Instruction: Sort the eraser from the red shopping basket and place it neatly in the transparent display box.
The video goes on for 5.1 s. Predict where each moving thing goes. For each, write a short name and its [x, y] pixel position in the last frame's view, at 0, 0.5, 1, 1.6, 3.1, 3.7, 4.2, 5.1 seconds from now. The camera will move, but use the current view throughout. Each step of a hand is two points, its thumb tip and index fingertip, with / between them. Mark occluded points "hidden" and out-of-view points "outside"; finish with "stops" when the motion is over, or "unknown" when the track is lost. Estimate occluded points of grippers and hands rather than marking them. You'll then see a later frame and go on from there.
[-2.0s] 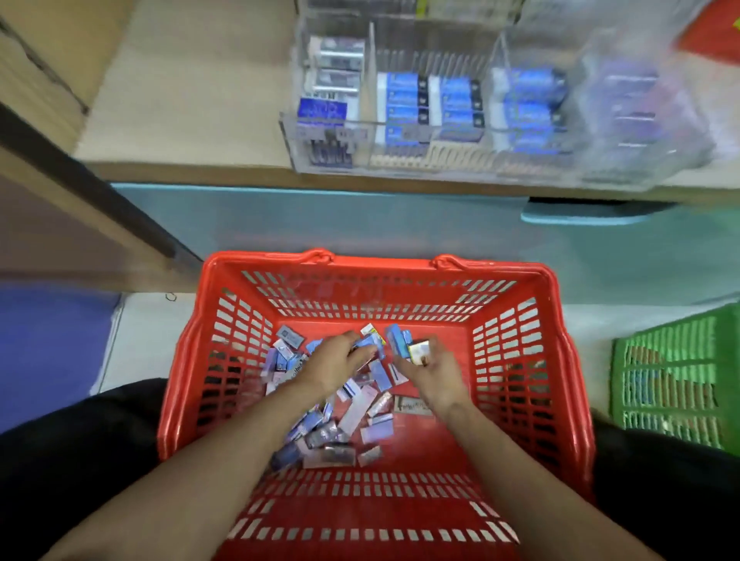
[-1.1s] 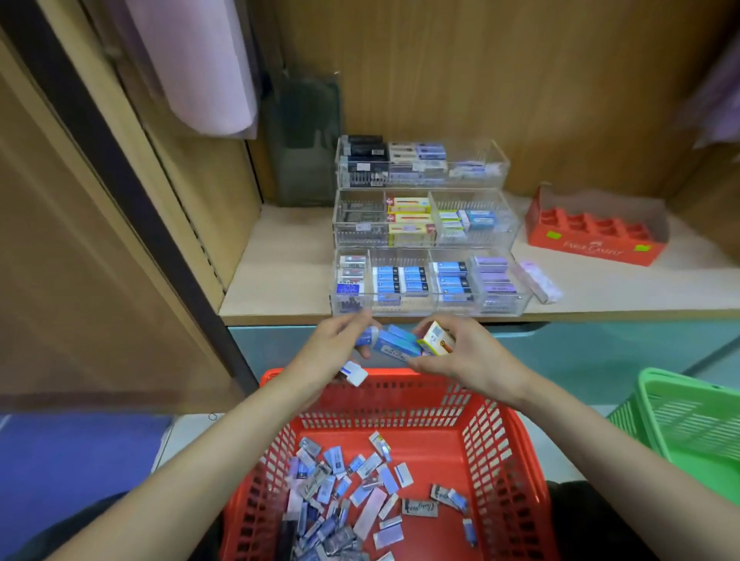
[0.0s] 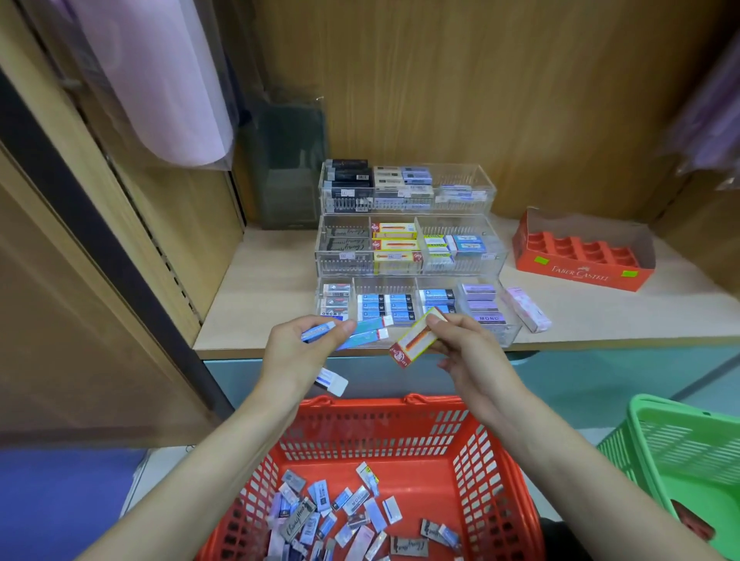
yellow and red eraser: [419, 338] [412, 306] [397, 299] [402, 238] [396, 237] stops
light blue sleeved eraser: [363, 339] [355, 325] [346, 305] [322, 251] [391, 290] [449, 296] [415, 278] [413, 308]
light blue sleeved eraser: [365, 326] [360, 312] [346, 294] [325, 243] [386, 286] [383, 273] [406, 277] [404, 308]
small blue and white eraser: [319, 331] [311, 320] [307, 302] [280, 266] [346, 298] [348, 281] [367, 293] [378, 322]
white eraser with dark blue stripes: [331, 382] [326, 370] [324, 349] [297, 308] [340, 349] [340, 324] [358, 339] [372, 366]
left hand: [352, 319]/[349, 328] [343, 305]/[345, 316] [340, 288]/[341, 295] [308, 251]/[312, 255] [384, 293]/[381, 307] [372, 277]/[377, 281] [393, 293]/[394, 291] [409, 323]/[411, 319]
right hand: [425, 319]/[432, 322] [430, 306]/[430, 295] [404, 318]/[406, 296] [404, 235]/[407, 225] [413, 293]/[407, 291] [457, 276]/[438, 269] [433, 283]/[429, 283] [408, 294]/[404, 293]

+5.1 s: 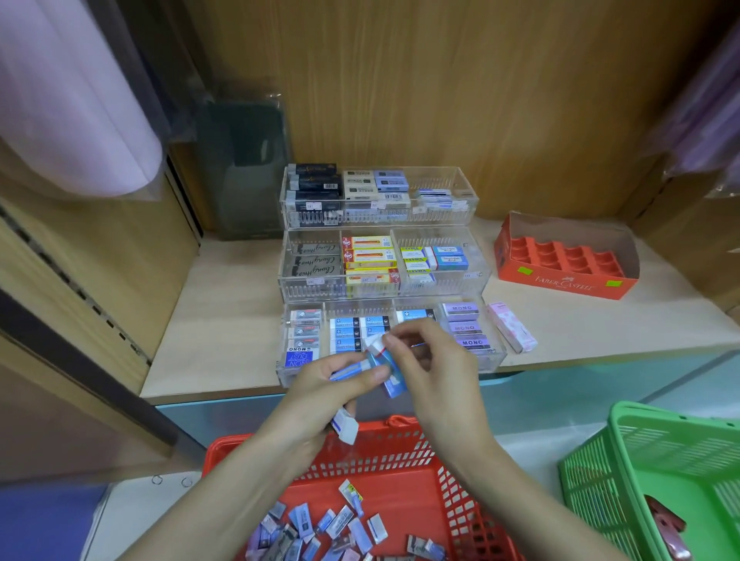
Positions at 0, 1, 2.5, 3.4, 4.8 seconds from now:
light blue sleeved eraser: [390, 368] [437, 248] hidden [447, 245] [447, 245]
light blue sleeved eraser: [379, 361] [374, 302] [435, 248] [450, 255] [450, 255]
small blue and white eraser: [350, 371] [346, 317] [360, 304] [346, 310] [357, 219]
white eraser with dark blue stripes: [345, 426] [354, 362] [354, 360] [374, 347] hidden
left hand: [386, 371]/[388, 365] [375, 304]/[372, 297] [357, 300]/[367, 310] [347, 305]/[354, 305] [356, 218]/[360, 213]
right hand: [384, 338]/[379, 337] [449, 240]/[442, 240] [434, 252]/[433, 251] [367, 361]/[368, 327] [448, 200]/[443, 192]

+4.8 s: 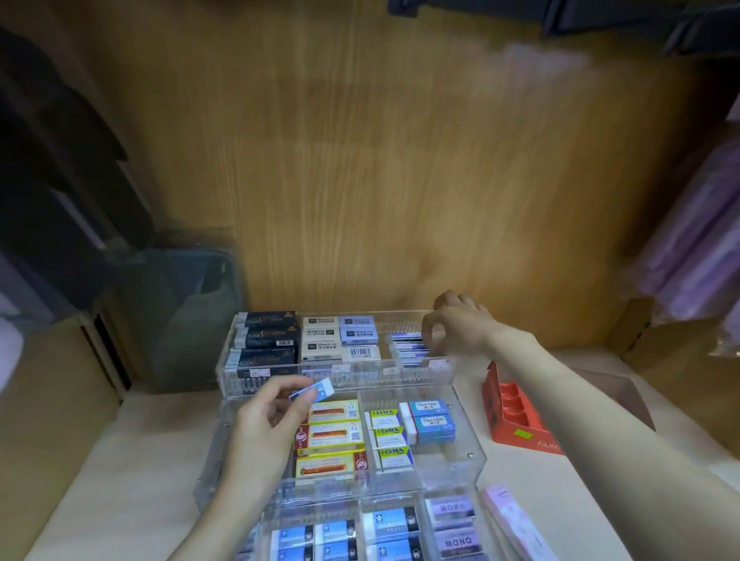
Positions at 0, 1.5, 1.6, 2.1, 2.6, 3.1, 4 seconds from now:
small blue and white eraser: [312, 392] outside outside outside outside outside hidden
left hand: [312, 390]/[316, 384] outside outside outside outside outside outside
right hand: [425, 349]/[419, 339] outside outside outside outside outside outside

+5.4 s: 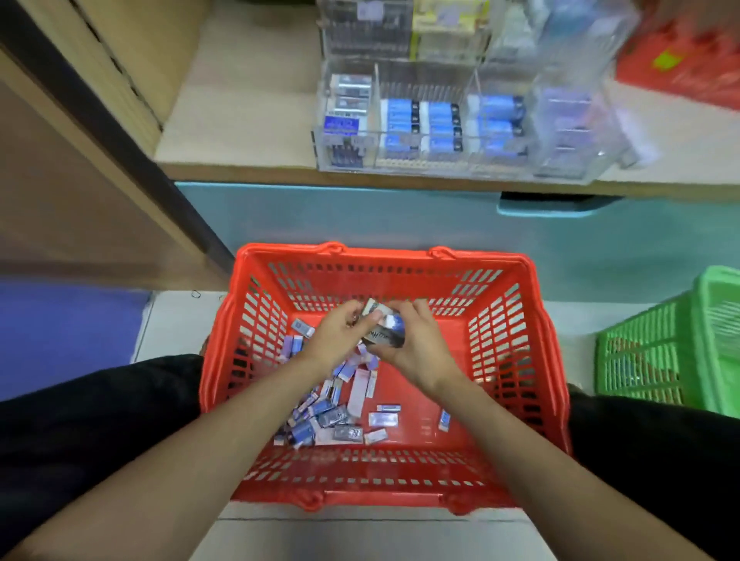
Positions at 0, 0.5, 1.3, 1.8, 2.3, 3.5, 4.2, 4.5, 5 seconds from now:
grey Chung Hwa eraser: [379, 315] [374, 251] [328, 73] [326, 60] [322, 61] [377, 31] [366, 11] [366, 26] hidden
grey Chung Hwa eraser: [384, 335] [381, 281] [325, 90] [324, 73] [319, 78] [348, 57] outside outside outside
grey Chung Hwa eraser: hidden [313, 337] hidden hidden hidden hidden [242, 82] [239, 93] [260, 78]
small blue eraser with black end: [393, 322] [405, 247] [486, 92] [400, 103] [399, 97] hidden [400, 98] stops
left hand: [378, 316]/[380, 319] [368, 238]/[370, 256] [302, 47]/[310, 68] [298, 34]/[303, 57] [297, 36]/[304, 56] [322, 5]/[335, 26] outside outside outside
right hand: [368, 349]/[383, 310] [406, 264]/[404, 236] [484, 100]/[488, 86] [413, 109]/[419, 107] [412, 97]/[429, 98] [397, 34]/outside outside outside outside

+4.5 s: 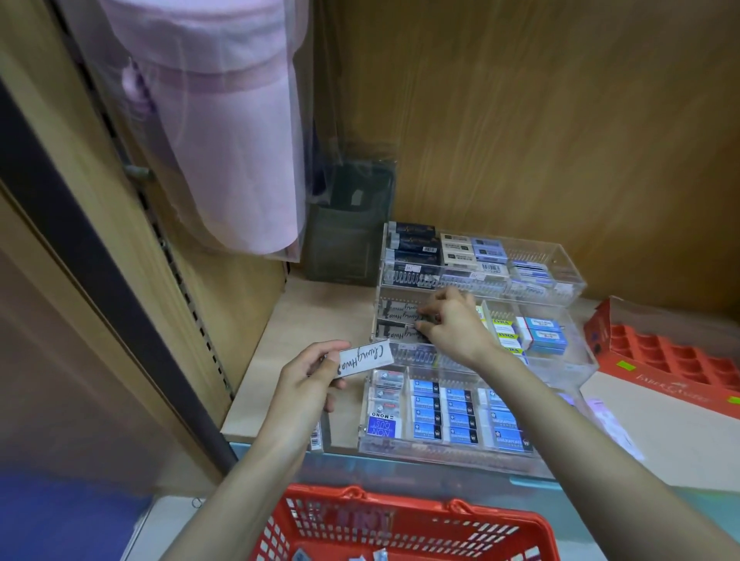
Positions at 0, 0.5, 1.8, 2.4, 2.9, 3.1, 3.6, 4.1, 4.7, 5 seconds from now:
grey Chung Hwa eraser: [364, 357] [375, 344] [402, 317] stops
grey Chung Hwa eraser: [316, 437] [332, 424] [367, 359] [401, 297] stops
left hand: [334, 351]/[353, 341] [341, 342]/[352, 335] [336, 335]/[351, 339] [352, 362]/[370, 367] [348, 388]/[365, 391] [361, 447]/[374, 455] outside outside outside outside
right hand: [417, 317]/[418, 309] [385, 354]/[379, 326] [376, 379]/[375, 346] [419, 303]/[417, 287] [434, 316]/[432, 302] [449, 427]/[437, 413] outside outside outside outside

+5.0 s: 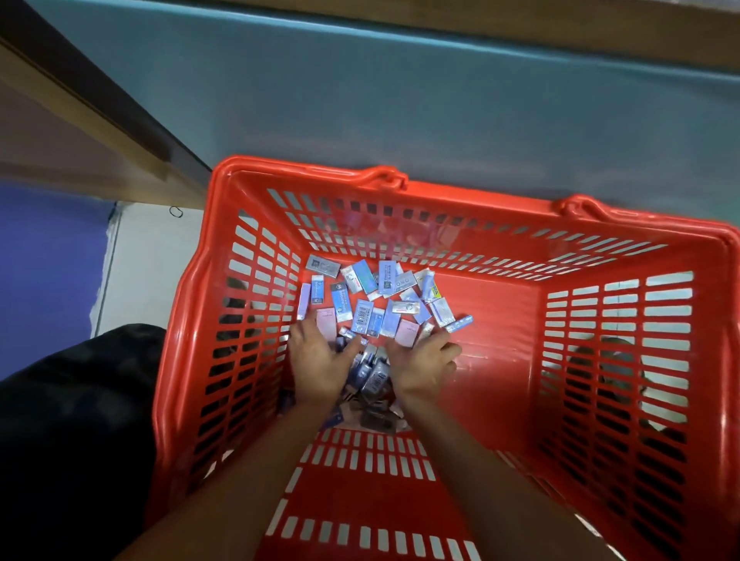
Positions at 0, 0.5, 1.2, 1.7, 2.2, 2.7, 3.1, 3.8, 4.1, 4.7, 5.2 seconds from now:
long pink eraser: [326, 324] [331, 333] [373, 344] [581, 429] hidden hidden hidden hidden hidden hidden hidden
long pink patterned eraser: [406, 333] [412, 349] [446, 324] [665, 352] outside outside hidden outside outside outside outside
white eraser with yellow-green trim: [425, 333] [429, 343] [483, 334] hidden hidden hidden hidden hidden hidden hidden hidden
left hand: [356, 337]/[314, 313] [352, 328]/[328, 328] [402, 314]/[377, 327] unknown
right hand: [388, 338]/[434, 335] [388, 355]/[428, 330] [435, 347]/[456, 334] unknown

